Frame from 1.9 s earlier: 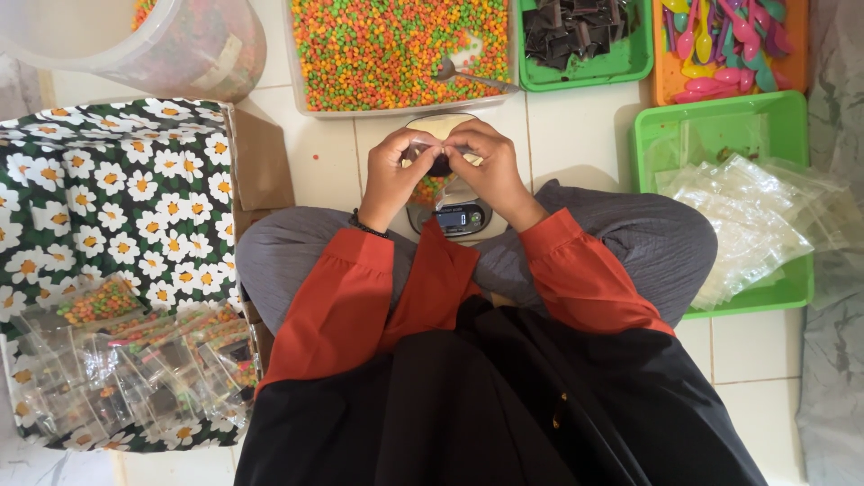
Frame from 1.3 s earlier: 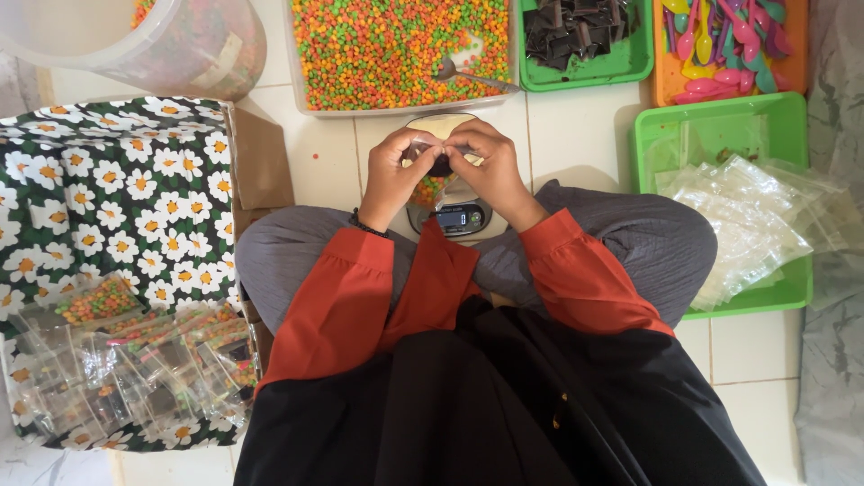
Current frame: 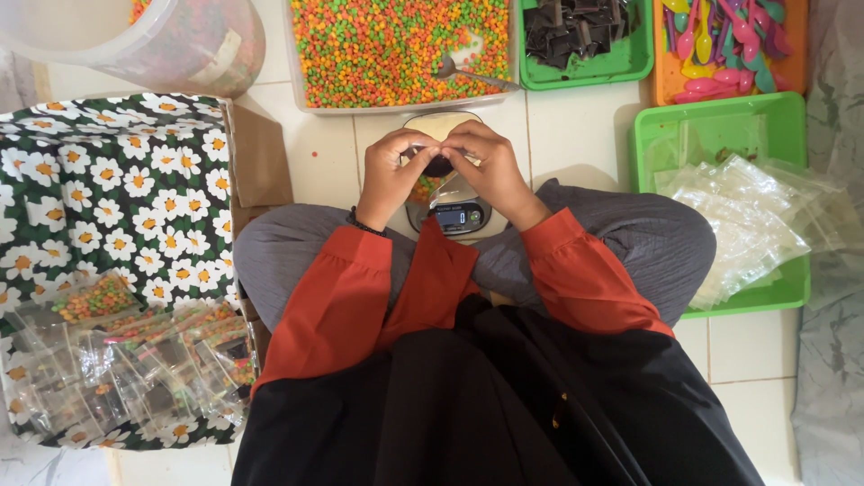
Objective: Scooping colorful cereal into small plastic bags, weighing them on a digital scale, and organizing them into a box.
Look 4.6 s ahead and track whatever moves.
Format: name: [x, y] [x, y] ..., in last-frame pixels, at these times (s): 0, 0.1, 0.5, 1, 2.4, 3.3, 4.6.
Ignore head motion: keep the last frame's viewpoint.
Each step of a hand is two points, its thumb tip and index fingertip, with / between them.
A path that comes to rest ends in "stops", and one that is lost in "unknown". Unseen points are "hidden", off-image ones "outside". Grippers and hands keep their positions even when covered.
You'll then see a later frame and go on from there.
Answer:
clear bag of cereal with dark packet: [429, 175] [429, 176] [430, 168] [427, 163] [88, 300] [91, 313] [91, 313]
left hand: [439, 149]/[438, 146] [439, 149]/[439, 147] [429, 140]/[429, 137] [426, 141]/[424, 135] [67, 306]/[35, 283] [156, 248]/[123, 241] [403, 182]/[390, 157]
right hand: [443, 150]/[440, 148] [443, 150]/[440, 148] [450, 148]/[449, 139] [456, 147]/[459, 123] [485, 148]/[487, 141] [485, 155]/[486, 148] [707, 245]/[758, 251]

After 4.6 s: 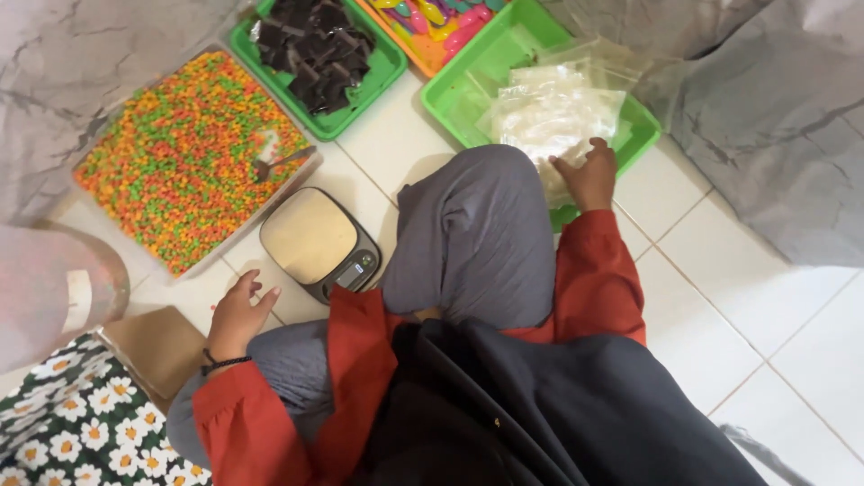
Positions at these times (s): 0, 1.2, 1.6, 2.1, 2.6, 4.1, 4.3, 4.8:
small clear zip bag: [564, 139] [271, 226] [250, 244] [279, 277] [292, 286] [274, 277] [271, 277] [198, 261]
left hand: [277, 289]/[256, 274] [241, 281]/[187, 249] [199, 280]/[201, 276] [283, 268]/[266, 254] [283, 268]/[285, 271] [318, 265]/[274, 241] [307, 258]/[270, 246] [243, 244]/[174, 225]
right hand: [552, 162]/[589, 141] [299, 194]/[282, 186] [301, 222]/[293, 208] [293, 254]/[288, 255] [291, 285]/[286, 259] [298, 271]/[297, 260] [302, 259]/[289, 251] [368, 60]/[356, 50]

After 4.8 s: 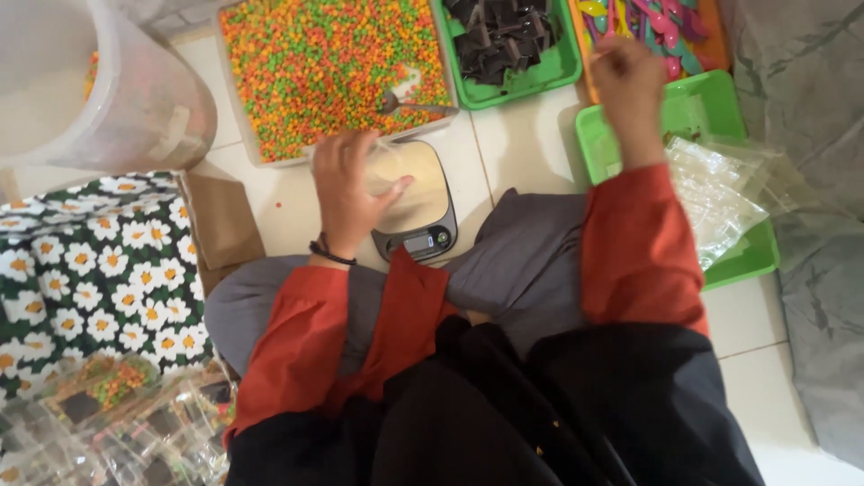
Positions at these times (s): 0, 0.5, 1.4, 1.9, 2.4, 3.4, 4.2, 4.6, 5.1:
small clear zip bag: [374, 173] [381, 153] [383, 155] [384, 154] [386, 152] [387, 168] [390, 177] [393, 176] [402, 164]
small yellow plastic spoon: hidden hidden hidden [615, 12] [607, 23] [396, 176] [399, 190] [398, 190] [405, 170]
left hand: [413, 176]/[377, 132] [406, 156]/[377, 124] [408, 160]/[380, 126] [409, 160]/[381, 124] [412, 161]/[383, 125] [423, 181]/[383, 137] [429, 190]/[395, 131] [424, 191]/[391, 132] [424, 186]/[400, 130]
right hand: [599, 63]/[596, 48] [625, 37]/[622, 31] [617, 47]/[620, 39] [598, 49]/[607, 29] [620, 33]/[619, 32] [403, 165]/[411, 139] [403, 175]/[397, 162] [402, 182]/[394, 164] [426, 156]/[413, 148]

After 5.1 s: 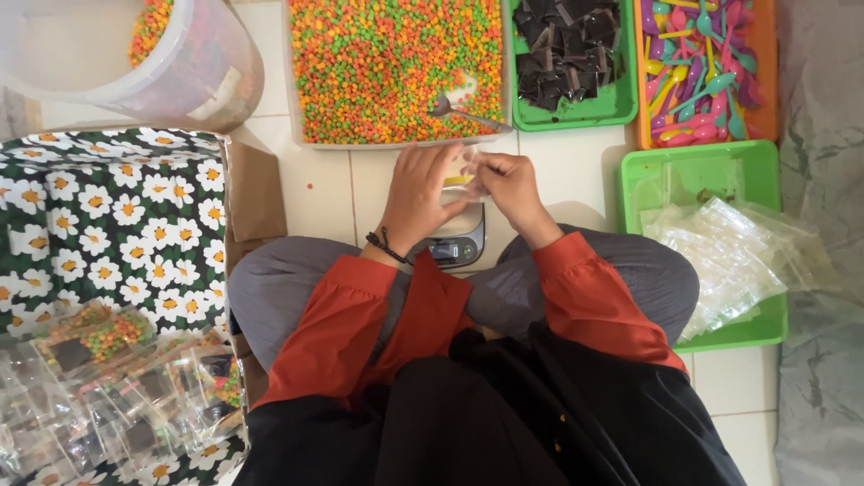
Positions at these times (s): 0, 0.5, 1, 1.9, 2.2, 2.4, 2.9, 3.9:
small clear zip bag: [454, 173] [391, 117] [387, 117] [363, 111] [383, 106] [391, 101] [382, 89] [382, 116]
small yellow plastic spoon: [456, 180] [391, 124] [384, 117] [379, 105] [380, 100] [380, 96] [381, 85] [402, 111]
metal spoon: [466, 115] [465, 113] [461, 109] [471, 97] [461, 100] [448, 94] [493, 83] [477, 91]
left hand: [471, 198]/[464, 141] [415, 141]/[374, 90] [409, 136]/[374, 84] [382, 128]/[385, 77] [419, 122]/[396, 67] [426, 113]/[390, 58] [400, 93]/[365, 54] [414, 131]/[391, 77]
right hand: [476, 169]/[464, 158] [504, 122]/[515, 110] [495, 117]/[494, 127] [528, 100]/[524, 109] [511, 103]/[506, 105] [500, 103]/[493, 90] [528, 97]/[523, 88] [542, 90]/[530, 86]

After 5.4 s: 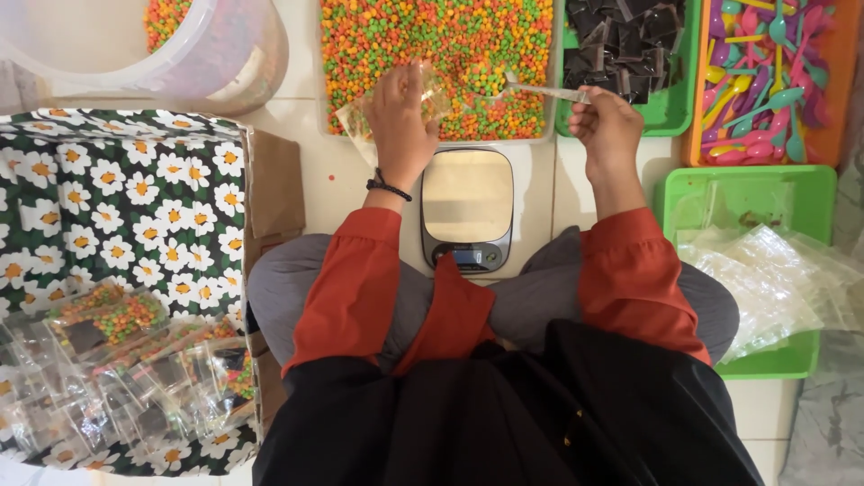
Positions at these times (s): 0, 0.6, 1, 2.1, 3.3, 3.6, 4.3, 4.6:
small clear zip bag: [400, 105] [430, 97] [427, 76] [420, 103] [428, 77] [426, 76] [499, 146] [495, 162]
metal spoon: [531, 88] [497, 86] [543, 77] [510, 92] [529, 86] [515, 103] [490, 109] [490, 109]
left hand: [427, 117]/[420, 61] [456, 110]/[427, 54] [451, 85]/[400, 39] [445, 123]/[432, 63] [439, 103]/[406, 39] [435, 100]/[406, 38] [516, 169]/[497, 98] [496, 180]/[483, 132]
right hand: [597, 95]/[585, 88] [560, 99]/[550, 84] [593, 93]/[586, 83] [581, 94]/[567, 90] [575, 101]/[566, 94] [570, 111]/[559, 106] [503, 154]/[508, 143] [510, 189]/[515, 188]

